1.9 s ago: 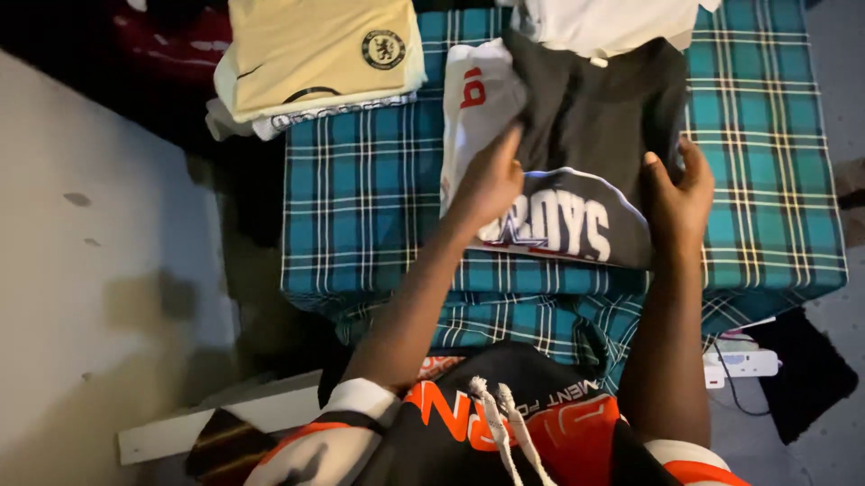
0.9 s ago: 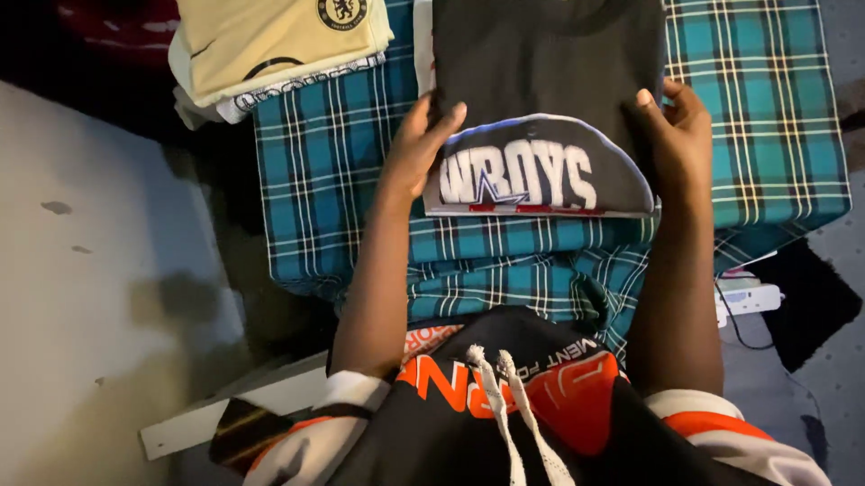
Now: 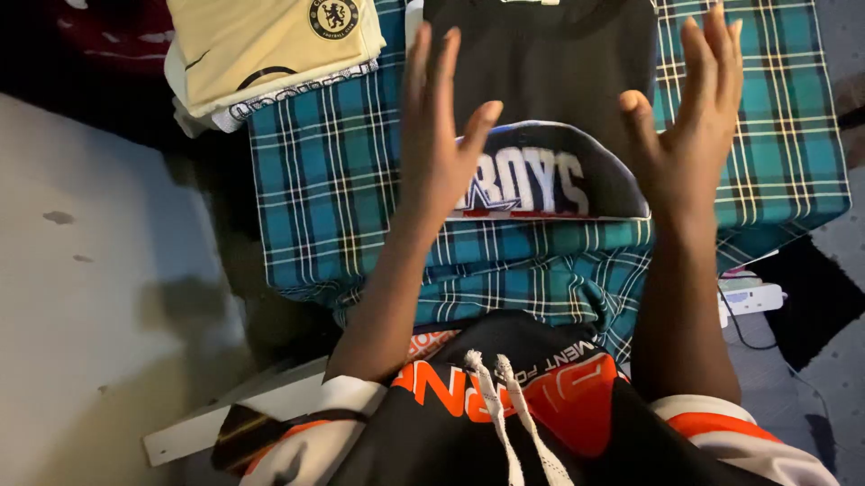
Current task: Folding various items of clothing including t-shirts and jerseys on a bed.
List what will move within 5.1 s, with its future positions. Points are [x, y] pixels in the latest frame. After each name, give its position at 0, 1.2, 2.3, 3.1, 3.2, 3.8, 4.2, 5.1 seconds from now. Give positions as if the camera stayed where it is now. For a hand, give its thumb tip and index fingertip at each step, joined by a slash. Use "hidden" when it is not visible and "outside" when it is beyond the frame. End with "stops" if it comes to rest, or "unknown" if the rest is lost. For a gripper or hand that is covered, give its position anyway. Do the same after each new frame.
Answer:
black Cowboys t-shirt: [543, 100] [529, 83] [554, 196] stops
yellow Chelsea jersey: [273, 40] [273, 40] [273, 40] [264, 6] [265, 10] [306, 61] [322, 64] [591, 49]
left hand: [497, 108]/[447, 43] [531, 151]/[516, 84] [313, 88]/[285, 93] [326, 74]/[312, 69] [335, 75]/[325, 64] [293, 93]/[313, 50] [285, 96]/[310, 47] [464, 67]/outside
right hand: [620, 102]/[685, 39] [531, 88]/outside [358, 82]/[348, 45] [320, 54]/[302, 28] [329, 59]/[309, 23] [379, 78]/[363, 38] [402, 4]/[378, 32] [710, 22]/[708, 6]

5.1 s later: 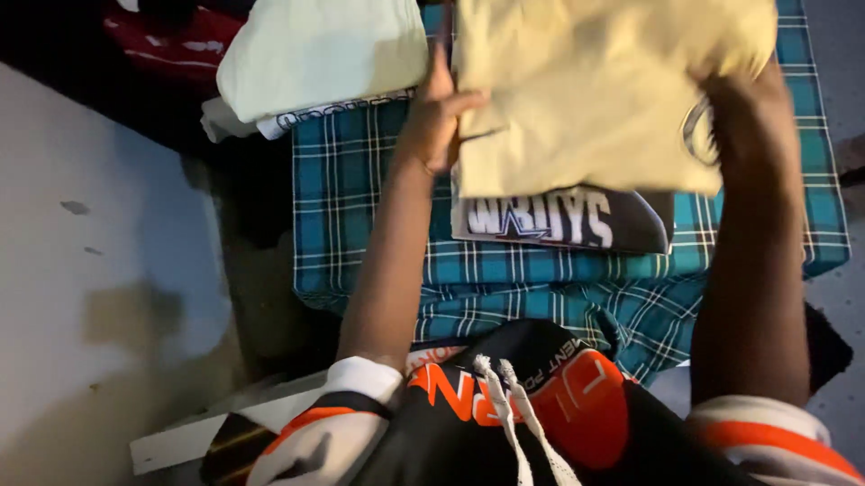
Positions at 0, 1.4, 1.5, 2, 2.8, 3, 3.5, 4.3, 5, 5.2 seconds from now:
yellow Chelsea jersey: [601, 92] [569, 124] [566, 128] [571, 130] [654, 32] stops
pale cream folded garment: [324, 51] [324, 51] [324, 51] [324, 51] [324, 51] [324, 51] [308, 35] [327, 33] [480, 56] [553, 71]
left hand: [486, 98]/[454, 18] [575, 160]/[552, 93] [572, 160]/[550, 91] [566, 164]/[532, 107] [437, 74]/[432, 65] [368, 74]/[346, 67] [344, 87]/[326, 90] [310, 51]/[330, 8] [369, 37]/[425, 9] [411, 47]/[473, 30]
right hand: [703, 79]/[701, 66] [592, 117]/[644, 75] [584, 108]/[623, 53] [477, 45]/outside [437, 44]/[434, 4] [394, 73]/[385, 33] [384, 96]/[364, 50] [410, 88]/[399, 45] outside [745, 42]/[741, 36]

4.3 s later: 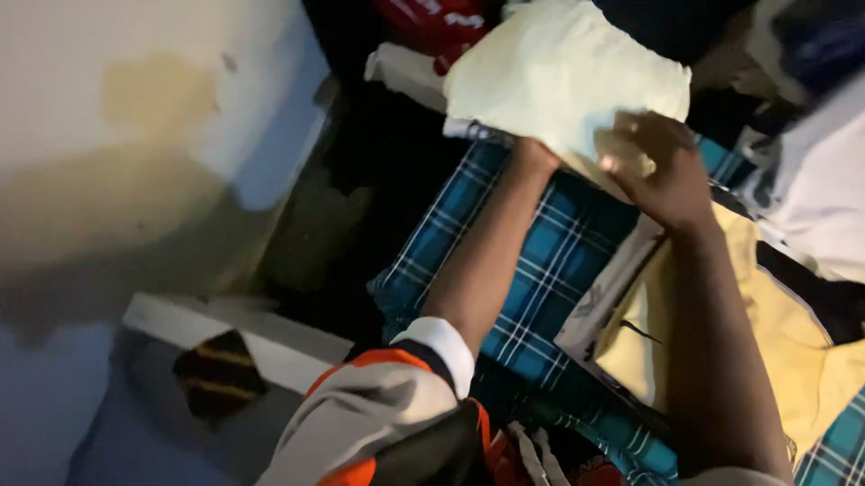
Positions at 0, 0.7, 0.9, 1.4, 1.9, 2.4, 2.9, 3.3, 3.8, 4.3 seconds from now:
pale cream folded garment: [568, 81] [689, 182] [737, 232] [729, 281] [727, 278] [701, 271] [697, 265] [704, 279] stops
white mesh lettered jersey: [473, 131] [473, 131] [473, 131] [473, 131] [473, 131] [473, 131] [473, 131] [473, 131] [546, 85] [543, 120]
left hand: [524, 80]/[568, 61] [598, 106]/[658, 115] [626, 136]/[683, 155] [629, 182]/[654, 191] [657, 183]/[665, 146] [709, 252]/[738, 209] [641, 178]/[625, 147] [529, 137]/[516, 135] [544, 129]/[525, 115] [532, 93]/[557, 87]
right hand: [600, 165]/[616, 128] [833, 207]/[823, 185] outside [806, 330]/[816, 315] [851, 344]/outside [748, 267]/[807, 260] [757, 271]/[814, 262] [631, 188]/[644, 147] [564, 131]/[572, 118] [581, 184]/[614, 131]

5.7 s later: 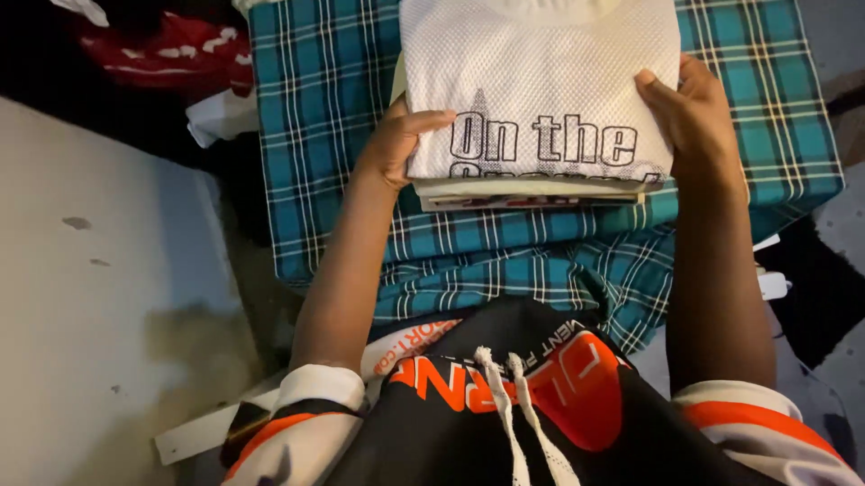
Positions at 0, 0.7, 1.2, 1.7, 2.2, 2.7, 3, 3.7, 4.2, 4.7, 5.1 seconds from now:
black Cowboys t-shirt: hidden hidden hidden hidden hidden hidden [266, 76] [316, 83] [300, 97] stops
white shirt with red print: [432, 204] hidden hidden hidden hidden hidden [276, 91] [318, 98] [313, 105] stops
yellow Chelsea jersey: hidden hidden hidden hidden hidden hidden [260, 67] [301, 72] [299, 77] stops
pale cream folded garment: [527, 189] [527, 189] [527, 189] [530, 213] [414, 193] [407, 174] [252, 55] [307, 63] [376, 25] stops
white mesh lettered jersey: [541, 88] [541, 96] [529, 94] [551, 109] [560, 111] [432, 36] outside outside outside [272, 7] [271, 7]
left hand: [448, 118]/[453, 81] [428, 103]/[394, 69] [472, 121]/[447, 66] [443, 118]/[446, 136] [450, 124]/[464, 119] [287, 39]/[325, 38] outside outside/[173, 13] outside outside [270, 20]/outside
right hand: [644, 75]/[646, 61] [645, 98]/[706, 42] [596, 79]/[653, 37] [666, 81]/[635, 108] [651, 97]/[632, 88] outside outside outside [287, 21]/outside [473, 15]/outside outside

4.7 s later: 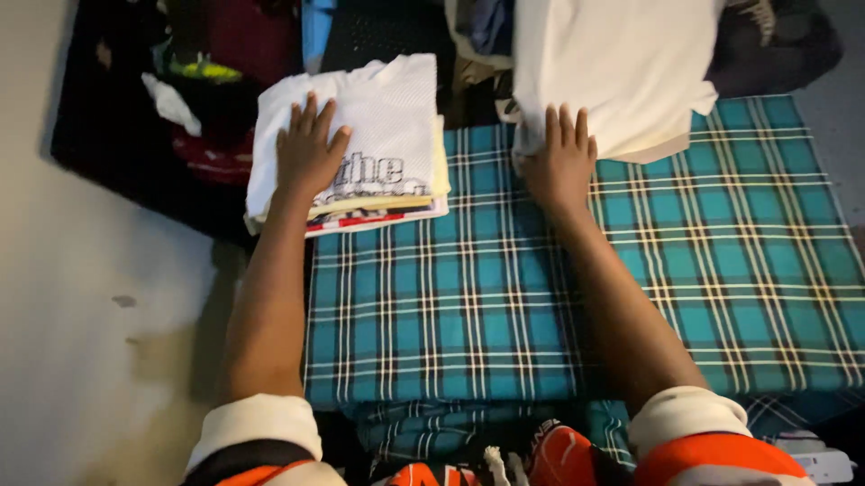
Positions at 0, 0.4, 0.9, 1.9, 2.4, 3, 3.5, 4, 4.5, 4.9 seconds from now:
white pants with blue waistband: [615, 70] [615, 55] [608, 216] [598, 229] [584, 216] [585, 206] [583, 206] [577, 212] [573, 218] [575, 222]
small white clothing tag: hidden hidden [607, 162] [607, 162] [607, 162] [619, 141] [594, 141] [573, 147] [566, 146] [566, 143]
left hand: [348, 131]/[330, 99] [350, 152]/[340, 125] [533, 240]/[475, 210] [493, 267]/[489, 260] [488, 274]/[501, 235] [538, 160]/[512, 161] [547, 167]/[536, 161] [530, 165]/[517, 157] [516, 167]/[505, 150] [519, 167]/[508, 148]
right hand: [519, 159]/[558, 111] [633, 142]/[616, 144] [587, 407]/[566, 389] [592, 272]/[610, 251] [548, 182]/[571, 149] [591, 156]/[592, 150] [593, 167]/[588, 154] [577, 161]/[578, 157] [575, 167]/[576, 163] [564, 179]/[574, 174]

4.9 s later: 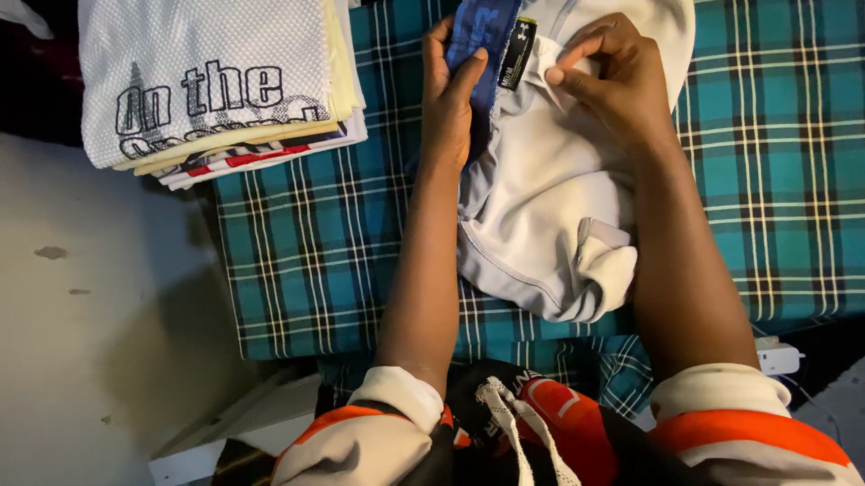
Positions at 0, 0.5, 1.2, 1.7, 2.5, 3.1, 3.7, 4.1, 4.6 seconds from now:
small white clothing tag: [551, 63] [556, 54] [551, 83] [551, 117] [587, 107] [592, 74] [594, 65] [589, 63] [576, 76]
left hand: [481, 55]/[463, 18] [480, 57]/[462, 20] [522, 65]/[515, 53] [537, 67]/[525, 77] [492, 47]/[495, 48] [567, 74]/[540, 63] [563, 87]/[549, 76] [549, 86]/[552, 79] [545, 75]/[547, 70]
right hand: [551, 74]/[567, 64] [558, 60]/[581, 67] [552, 77]/[551, 80] [540, 86]/[550, 105] [577, 86]/[581, 99] [571, 80]/[585, 64] [583, 73]/[572, 76] [597, 52]/[582, 69] [595, 56]/[586, 68]

